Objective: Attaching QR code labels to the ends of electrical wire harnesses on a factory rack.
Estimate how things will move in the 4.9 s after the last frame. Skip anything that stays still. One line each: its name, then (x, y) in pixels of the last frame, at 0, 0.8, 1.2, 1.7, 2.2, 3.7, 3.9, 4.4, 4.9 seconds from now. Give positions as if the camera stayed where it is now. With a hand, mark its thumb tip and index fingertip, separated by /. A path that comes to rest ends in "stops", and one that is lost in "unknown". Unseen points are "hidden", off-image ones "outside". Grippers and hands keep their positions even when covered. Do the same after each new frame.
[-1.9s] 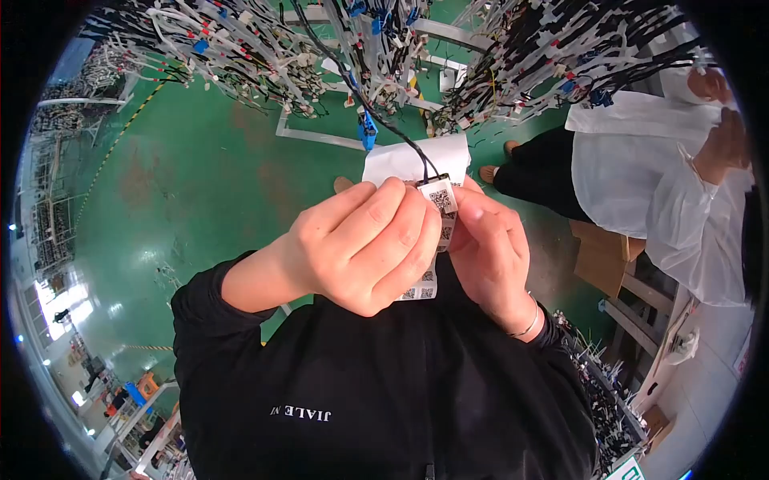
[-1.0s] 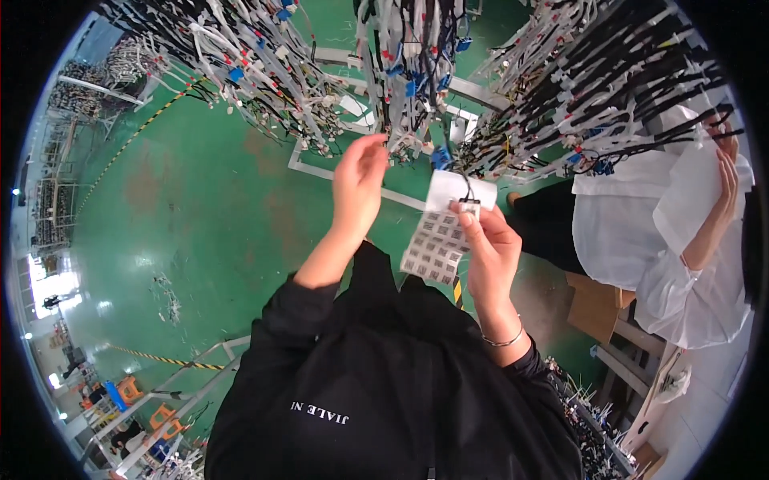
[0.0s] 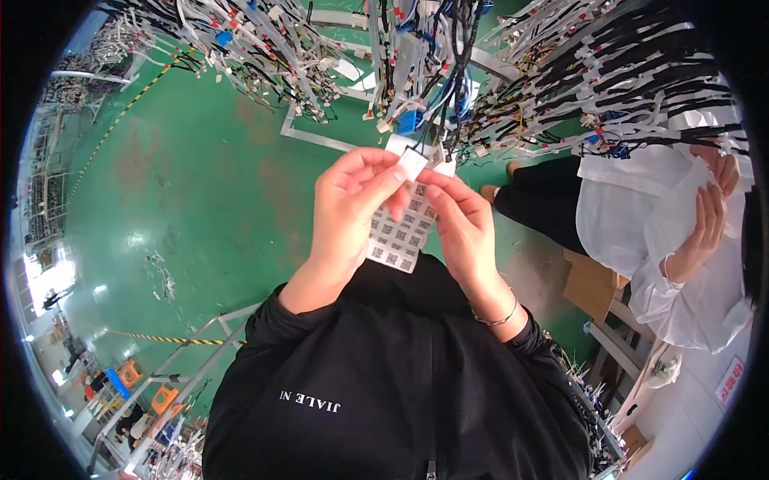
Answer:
QR code label sheet: (406, 216) (414, 222) (438, 213) (447, 208) (453, 210) (460, 246) stops
black wire harness with white connector: (411, 163) (456, 195) (465, 190) (466, 197) (472, 195) (475, 208) stops
left hand: (397, 171)/(399, 163) (398, 197)/(401, 187) (422, 203)/(429, 191) (429, 207)/(435, 198) (430, 203)/(437, 194) (449, 223)/(479, 213) (450, 223)/(478, 209) (447, 221)/(472, 203) (454, 216)/(484, 207)
right hand: (429, 193)/(414, 178) (460, 201)/(444, 189) (466, 200)/(455, 192) (462, 212)/(460, 197) (467, 210)/(467, 193) (470, 231)/(466, 210) stops

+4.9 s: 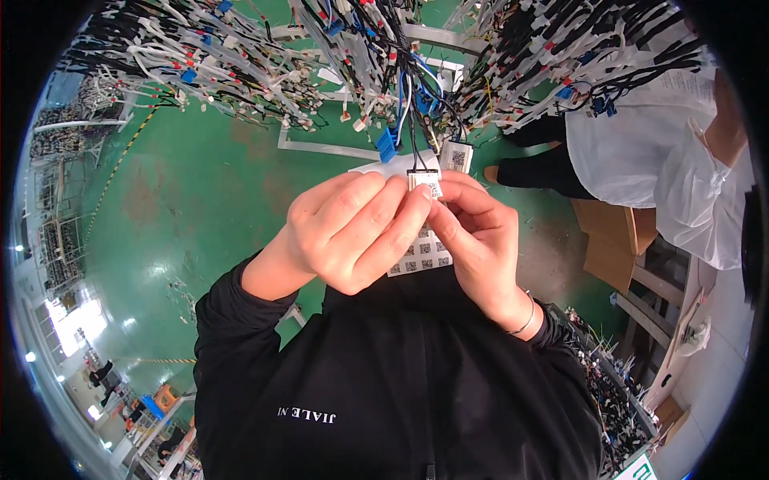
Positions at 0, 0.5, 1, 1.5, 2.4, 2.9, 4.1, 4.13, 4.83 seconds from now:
QR code label sheet: (419, 228) (419, 227) (422, 227) (418, 182) (326, 156) (325, 150) (383, 141) (379, 141) (337, 172)
black wire harness with white connector: (423, 184) (422, 183) (434, 177) (441, 142) hidden hidden hidden hidden hidden
white-sleeved wire harness with white connector: hidden hidden hidden (296, 75) (321, 86) (310, 89) hidden hidden hidden
black wire harness with white connector: hidden hidden hidden hidden hidden hidden (366, 111) (366, 116) (390, 154)
left hand: (401, 202)/(421, 187) (396, 210)/(411, 187) (395, 207)/(425, 181) (310, 82)/(292, 60) (305, 80)/(329, 69) (310, 73)/(307, 69) (366, 119)/(346, 102) (363, 124)/(345, 106) (304, 147)/(291, 121)
right hand: (426, 209)/(416, 188) (426, 209)/(417, 188) (448, 189)/(432, 179) (441, 139)/(433, 149) (361, 118)/(339, 134) (349, 120)/(333, 128) (404, 133)/(388, 128) (400, 132)/(384, 128) (398, 160)/(381, 152)

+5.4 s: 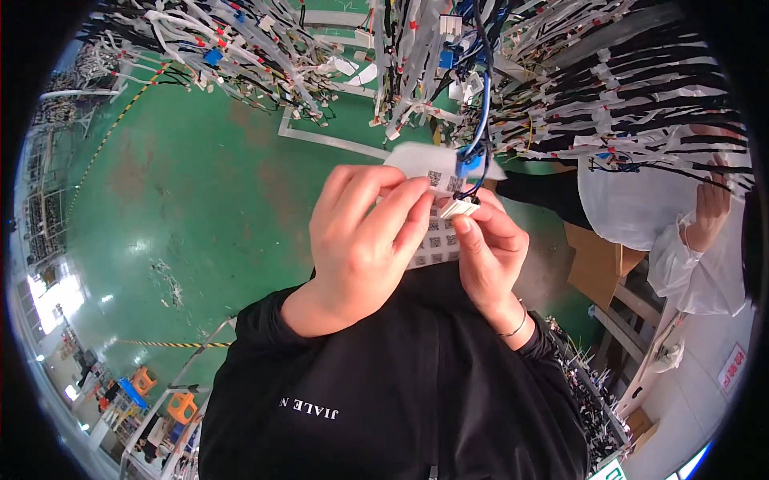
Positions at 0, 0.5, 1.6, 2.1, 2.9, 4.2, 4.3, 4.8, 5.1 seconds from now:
QR code label sheet: (433, 204) (445, 212) (455, 223) (465, 253) (468, 255) (463, 249) stops
black wire harness with white connector: (457, 209) (466, 219) (475, 191) (477, 230) (481, 233) (475, 228) (477, 227) (478, 224) (481, 223)
small QR code sticker: hidden hidden (441, 236) (484, 234) (486, 242) (483, 237) (485, 238) (483, 229) (484, 227)
left hand: (414, 200)/(419, 179) (425, 206)/(436, 192) (436, 184)/(443, 177) (444, 243)/(476, 243) (451, 252)/(473, 252) (443, 236)/(477, 247) (444, 237)/(479, 249) (442, 235)/(474, 239) (443, 231)/(476, 238)
right hand: (455, 223)/(451, 204) (456, 229)/(459, 211) (476, 201)/(467, 189) (478, 246)/(471, 232) (481, 250)/(474, 233) (478, 246)/(468, 229) stops

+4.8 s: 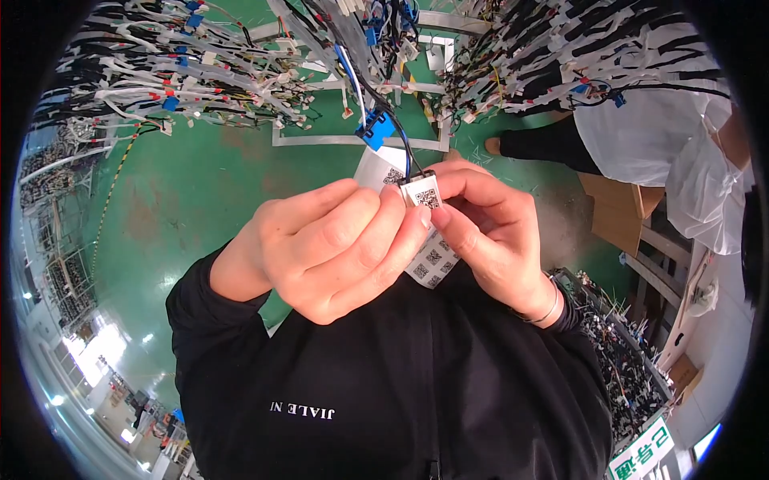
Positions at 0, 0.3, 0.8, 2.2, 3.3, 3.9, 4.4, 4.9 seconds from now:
QR code label sheet: (415, 223) (415, 222) (416, 221) (420, 210) (427, 128) (450, 127) (423, 156) (449, 130)
black wire harness with white connector: (421, 193) (422, 191) (419, 190) (425, 167) (396, 155) (343, 103) hidden hidden
black wire harness with white connector: hidden hidden hidden hidden hidden hidden (418, 92) (387, 111)
left hand: (383, 215)/(412, 212) (383, 211)/(413, 211) (379, 210)/(416, 212) (398, 180)/(393, 163) outside (343, 14)/(344, 10) (367, 37)/(366, 22) (409, 68)/(399, 43)

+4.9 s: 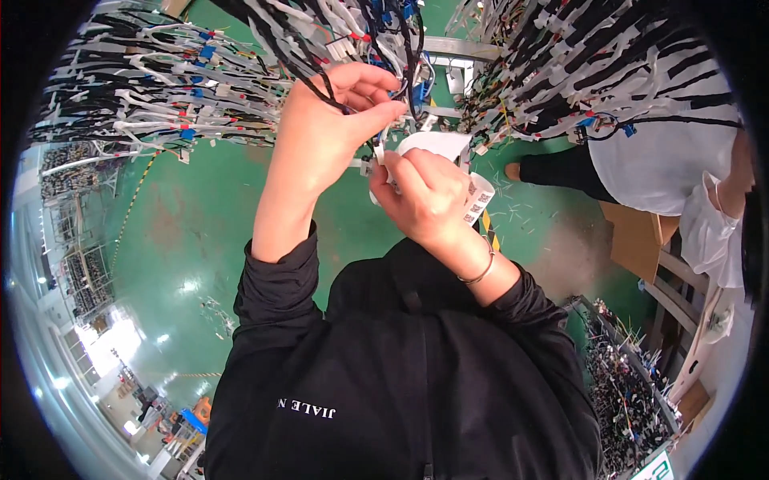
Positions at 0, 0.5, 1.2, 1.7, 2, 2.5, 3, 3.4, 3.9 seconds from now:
QR code label sheet: (445, 170) (435, 180) (447, 174) (423, 216) (406, 221) (394, 200) (378, 174) (375, 202) (394, 214)
black wire harness with white connector: (381, 154) (366, 145) (390, 173) (363, 181) hidden hidden hidden hidden hidden
black wire harness with white connector: hidden hidden (410, 144) (416, 157) (421, 157) (419, 163) (426, 170) (414, 182) (431, 184)
left hand: (400, 110)/(390, 83) (321, 118)/(327, 106) (375, 109)/(377, 99) (340, 114)/(325, 84) (351, 197)/(337, 175) (362, 210)/(339, 168) (369, 208)/(341, 159) (348, 203)/(332, 172) (386, 228)/(378, 216)
right hand: (386, 165)/(390, 160) (403, 142)/(422, 131) (409, 157)/(422, 153) (422, 161)/(411, 168) (423, 164)/(419, 162) (416, 170)/(415, 151) (430, 189)/(427, 166) (400, 230)/(413, 173) (405, 226)/(424, 178)

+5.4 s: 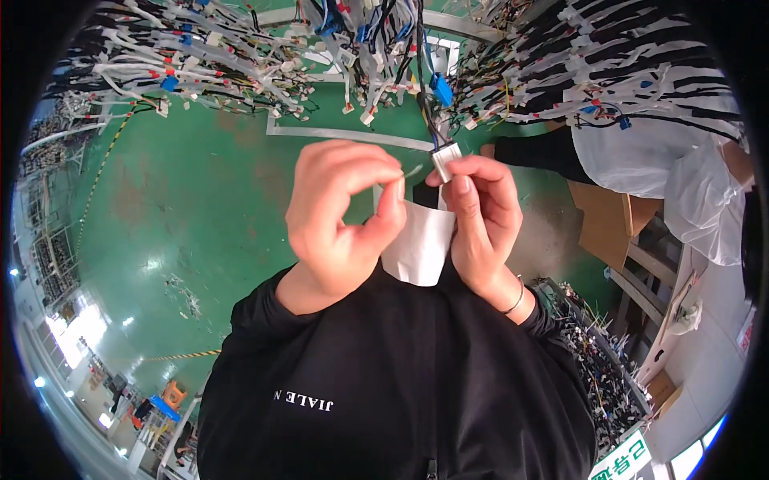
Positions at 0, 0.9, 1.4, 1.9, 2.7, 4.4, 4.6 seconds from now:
QR code label sheet: (416, 240) (443, 265) (442, 264) (444, 262) (446, 254) (413, 116) (423, 130)
black wire harness with white connector: (447, 162) (432, 199) (434, 196) (435, 191) (440, 185) (419, 56) (429, 71)
small QR code sticker: (412, 172) (444, 206) (442, 202) (441, 197) (447, 190) hidden hidden
left hand: (393, 181)/(389, 167) (401, 208)/(423, 208) (393, 197)/(427, 200) (402, 204)/(419, 197) (401, 200)/(433, 178) (351, 66)/(351, 50) (358, 71)/(364, 58)
right hand: (459, 181)/(453, 157) (434, 227)/(439, 167) (435, 222)/(441, 162) (437, 217)/(442, 159) (442, 207)/(445, 153) (407, 54)/(405, 50) (418, 70)/(417, 69)

